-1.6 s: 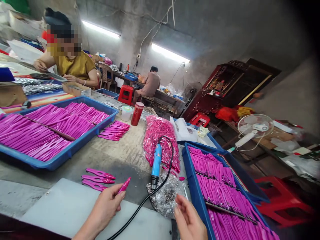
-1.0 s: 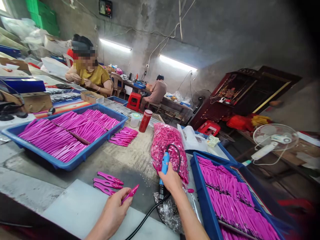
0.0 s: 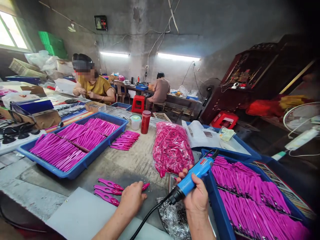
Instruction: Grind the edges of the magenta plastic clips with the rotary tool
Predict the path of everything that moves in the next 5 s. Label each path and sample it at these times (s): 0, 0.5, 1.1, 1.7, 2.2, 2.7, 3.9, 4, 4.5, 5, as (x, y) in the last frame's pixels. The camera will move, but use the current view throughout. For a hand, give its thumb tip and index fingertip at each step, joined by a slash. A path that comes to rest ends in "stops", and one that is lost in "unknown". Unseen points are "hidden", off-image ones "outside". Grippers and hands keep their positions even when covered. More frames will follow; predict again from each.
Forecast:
magenta plastic clip: (144, 187) (135, 173) (131, 170) (131, 171) (130, 175) (131, 174) (130, 168) (130, 168) (129, 166) (129, 165)
left hand: (142, 196)/(143, 191) (133, 178)/(135, 175) (128, 173)/(130, 175) (129, 171)/(129, 176) (129, 173)/(128, 180) (129, 173)/(128, 179) (129, 169)/(129, 173) (130, 169)/(129, 173) (128, 168)/(129, 170) (129, 167)/(128, 170)

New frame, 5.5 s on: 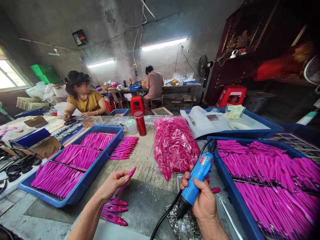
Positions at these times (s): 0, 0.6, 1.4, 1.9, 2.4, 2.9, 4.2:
blue electric rotary tool: (197, 179) (196, 180) (166, 160) (149, 155) (140, 153) (139, 153) (150, 161)
magenta plastic clip: (130, 176) (135, 180) (143, 182) (145, 182) (146, 182) (146, 182) (140, 184)
left hand: (132, 176)/(130, 181) (132, 181)/(134, 184) (135, 185)/(135, 187) (135, 185)/(136, 188) (135, 185)/(136, 188) (135, 185)/(137, 188) (129, 186)/(130, 190)
right hand: (194, 178)/(192, 167) (192, 181)/(192, 168) (156, 159)/(162, 153) (139, 156)/(147, 151) (131, 156)/(138, 150) (129, 156)/(137, 151) (136, 163)/(145, 157)

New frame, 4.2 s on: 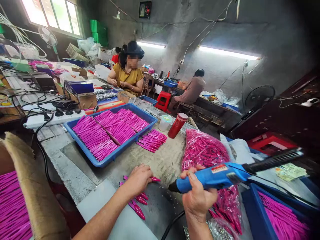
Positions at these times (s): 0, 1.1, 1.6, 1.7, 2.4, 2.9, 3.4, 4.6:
blue electric rotary tool: (210, 179) hidden hidden hidden (247, 225) stops
magenta plastic clip: (154, 179) (133, 189) (133, 189) (133, 189) (133, 189) hidden hidden hidden
magenta plastic clip: hidden hidden (149, 152) (149, 154) (155, 179) (154, 177) (154, 175) (159, 179)
left hand: (152, 179)/(151, 183) (145, 151)/(147, 151) (148, 151)/(147, 153) (148, 154)/(147, 156) (155, 178)/(152, 181) (152, 177)/(151, 182) (152, 177)/(152, 178) (158, 179)/(156, 183)

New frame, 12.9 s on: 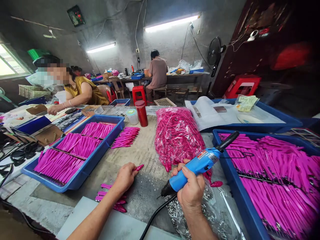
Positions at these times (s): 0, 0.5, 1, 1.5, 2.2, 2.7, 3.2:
blue electric rotary tool: (194, 170) (193, 169) (193, 170) (193, 169) (184, 171) (148, 150) (143, 148)
right hand: (184, 166)/(187, 162) (184, 166)/(187, 162) (184, 165)/(186, 162) (185, 165)/(186, 162) (173, 167)/(178, 162) (137, 152)/(146, 146) (132, 150)/(141, 142)

